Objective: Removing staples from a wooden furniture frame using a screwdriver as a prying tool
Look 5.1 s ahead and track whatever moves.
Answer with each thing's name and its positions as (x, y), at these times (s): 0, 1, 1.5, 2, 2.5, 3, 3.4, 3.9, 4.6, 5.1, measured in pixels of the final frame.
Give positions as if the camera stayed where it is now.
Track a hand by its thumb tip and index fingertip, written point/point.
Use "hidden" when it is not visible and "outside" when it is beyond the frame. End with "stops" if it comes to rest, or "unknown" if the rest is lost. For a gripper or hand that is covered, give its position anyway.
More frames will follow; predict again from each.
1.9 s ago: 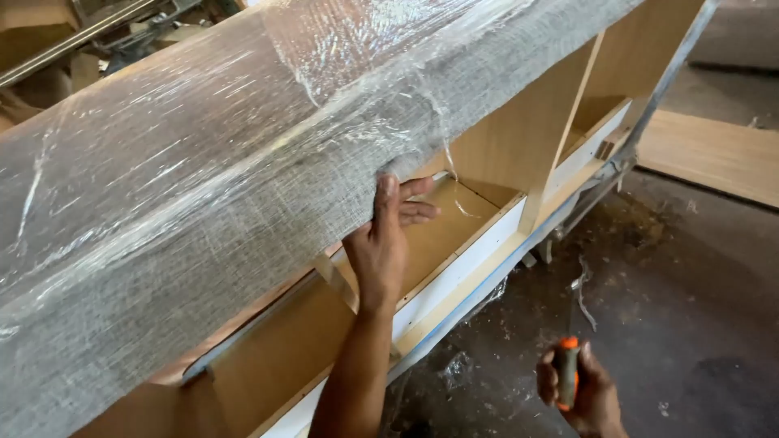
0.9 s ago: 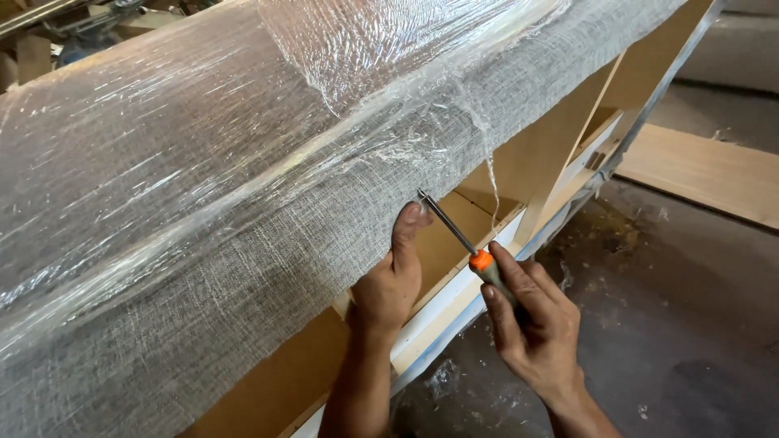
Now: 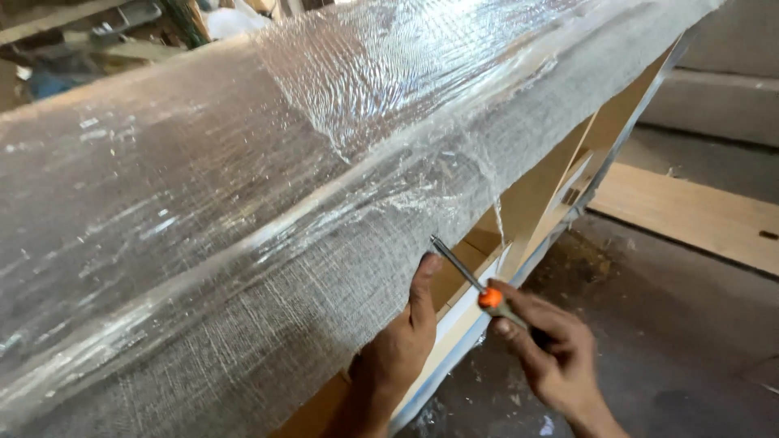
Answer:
screwdriver with orange and grey handle: (489, 297) (468, 290) (466, 292) (466, 293) (465, 297) (475, 294) (457, 300) (479, 297) (536, 290) (519, 240)
left hand: (441, 281)/(440, 289) (428, 266)/(447, 274) (427, 270)/(442, 269) (430, 273)/(442, 269) (427, 273)/(443, 271) (427, 274)/(439, 263) (427, 270)/(444, 267) (428, 274)/(440, 266) (433, 270)/(452, 279) (446, 249)/(438, 280)
right hand: (496, 320)/(492, 289) (463, 312)/(483, 279) (458, 314)/(484, 285) (459, 314)/(485, 284) (458, 315)/(486, 289) (471, 310)/(497, 293) (462, 327)/(444, 300) (497, 317)/(456, 318) (505, 317)/(512, 324) (485, 255)/(491, 260)

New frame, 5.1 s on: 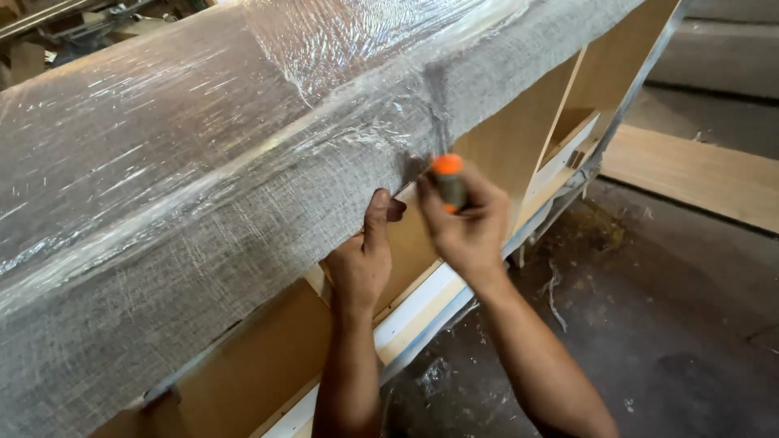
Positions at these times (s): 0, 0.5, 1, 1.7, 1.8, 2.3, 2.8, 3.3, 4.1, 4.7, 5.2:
screwdriver with orange and grey handle: (447, 164) (509, 295) (464, 216) (514, 144) (527, 160) (514, 277) (505, 300) (475, 303) (500, 238) (473, 210) (484, 201)
left hand: (384, 173)/(392, 210) (406, 178)/(423, 177) (401, 191)/(406, 174) (407, 184)/(425, 201) (450, 222)/(454, 214) (485, 181)/(418, 101) (457, 159)/(479, 110) (324, 152)/(321, 143) (442, 161)/(403, 123) (369, 139)/(389, 117) (376, 135)/(383, 114)
right hand: (419, 179)/(422, 181) (527, 307)/(502, 325) (467, 241)/(469, 214) (513, 167)/(504, 180) (528, 183)/(513, 183) (519, 297)/(518, 307) (510, 319)/(512, 337) (479, 321)/(480, 338) (510, 259)/(502, 232) (480, 233)/(488, 199) (498, 222)/(496, 190)

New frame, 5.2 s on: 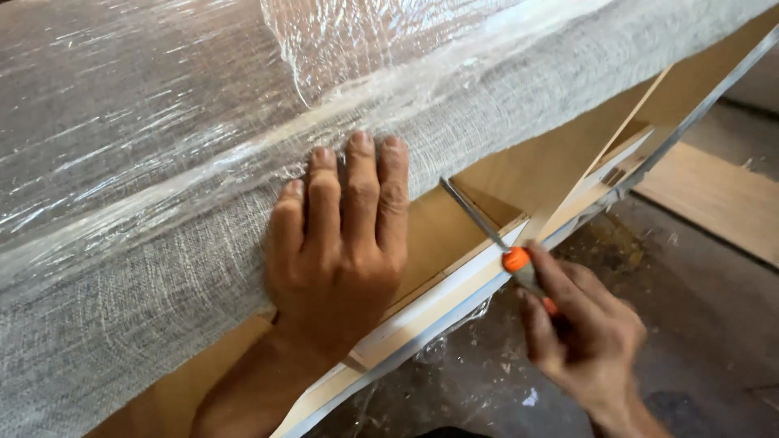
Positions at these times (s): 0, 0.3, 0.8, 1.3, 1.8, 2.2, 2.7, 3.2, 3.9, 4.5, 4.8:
screwdriver with orange and grey handle: (515, 258) (464, 252) (461, 237) (457, 252) (459, 253) (588, 240) (494, 248) (498, 254) (524, 250) (474, 231) (471, 233)
left hand: (377, 174)/(393, 140) (381, 174)/(396, 139) (383, 177)/(400, 137) (388, 176)/(406, 140) (395, 184)/(408, 140) (450, 192)/(409, 133) (389, 159)/(418, 130) (383, 163)/(415, 131) (383, 164)/(408, 136) (413, 159)/(413, 135) (407, 164)/(415, 134)
right hand: (529, 290)/(535, 248) (475, 279)/(458, 240) (457, 258)/(476, 227) (476, 273)/(437, 255) (478, 276)/(442, 282) (603, 266)/(555, 277) (495, 278)/(513, 239) (497, 284)/(523, 247) (535, 271)/(545, 243) (468, 252)/(484, 219) (466, 255)/(481, 221)

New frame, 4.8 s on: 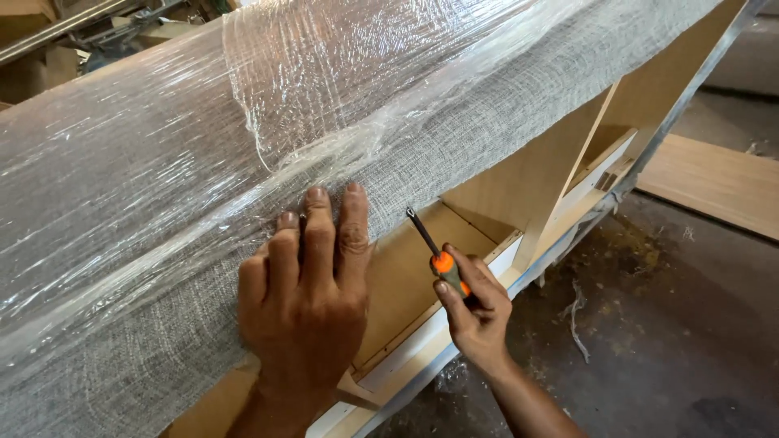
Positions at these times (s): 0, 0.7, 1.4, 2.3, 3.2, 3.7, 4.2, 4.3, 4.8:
screwdriver with orange and grey handle: (442, 262) (440, 274) (480, 288) (495, 272) (448, 259) (442, 266) (445, 264) (447, 271) (466, 271)
left hand: (349, 215)/(354, 187) (359, 213)/(358, 185) (363, 196)/(372, 179) (353, 202)/(371, 184) (362, 212)/(374, 183) (366, 209)/(373, 184) (369, 214)/(375, 185) (368, 214)/(373, 185) (377, 209)/(378, 184)
right hand: (439, 283)/(450, 250) (451, 297)/(430, 276) (486, 315)/(485, 294) (503, 298)/(518, 268) (443, 280)/(459, 250) (445, 291)/(432, 256) (449, 286)/(442, 256) (459, 294)/(425, 282) (476, 271)/(443, 292)

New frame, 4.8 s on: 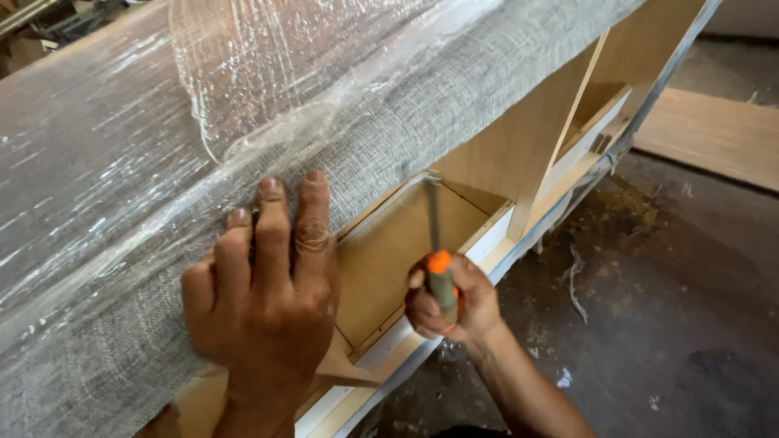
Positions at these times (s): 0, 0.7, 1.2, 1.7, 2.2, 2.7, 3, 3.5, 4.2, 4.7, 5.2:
screwdriver with orange and grey handle: (438, 260) (471, 247) (476, 247) (484, 245) (442, 240) (446, 235) (448, 235) (451, 235) (441, 238) (438, 242) (513, 218)
left hand: (316, 207)/(318, 178) (358, 227)/(320, 169) (363, 223)/(317, 171) (346, 229)/(312, 173) (348, 220)/(311, 170) (348, 224)/(314, 173) (349, 224)/(314, 172) (349, 223)/(314, 173) (348, 225)/(314, 176) (352, 223)/(317, 174) (340, 233)/(308, 174)
right hand: (449, 259)/(413, 285) (471, 278)/(490, 234) (479, 275)/(499, 237) (489, 263)/(499, 236) (447, 264)/(440, 230) (443, 259)/(463, 223) (443, 259)/(463, 224) (447, 259)/(469, 226) (448, 263)/(443, 228) (458, 254)/(418, 264) (523, 234)/(487, 234)

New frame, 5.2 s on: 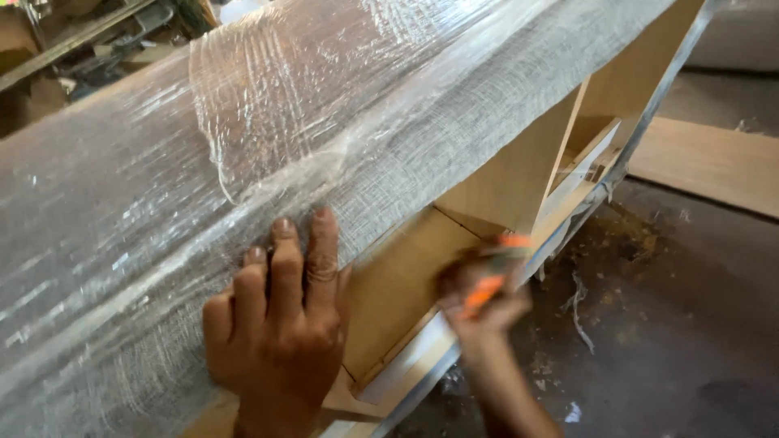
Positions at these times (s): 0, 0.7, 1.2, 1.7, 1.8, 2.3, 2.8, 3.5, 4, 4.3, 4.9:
screwdriver with orange and grey handle: (511, 246) (577, 278) (606, 280) (576, 300) (578, 310) (533, 317) (486, 283) (489, 273) (493, 275) (472, 280) (436, 269)
left hand: (351, 262)/(322, 209) (390, 232)/(398, 213) (461, 296)/(443, 285) (421, 380)/(424, 365) (383, 313)/(339, 283) (372, 270)/(306, 201) (369, 260)/(307, 194) (302, 218)/(316, 185) (295, 223)/(313, 184) (292, 233)/(310, 188) (302, 235)/(316, 188)
right hand: (522, 261)/(487, 261) (581, 293)/(559, 290) (571, 259)/(560, 264) (575, 305)/(588, 326) (590, 320)/(576, 331) (554, 342)/(535, 307) (495, 316)/(505, 270) (499, 302)/(513, 258) (502, 301)/(513, 264) (484, 307)/(477, 276) (447, 291)/(428, 260)

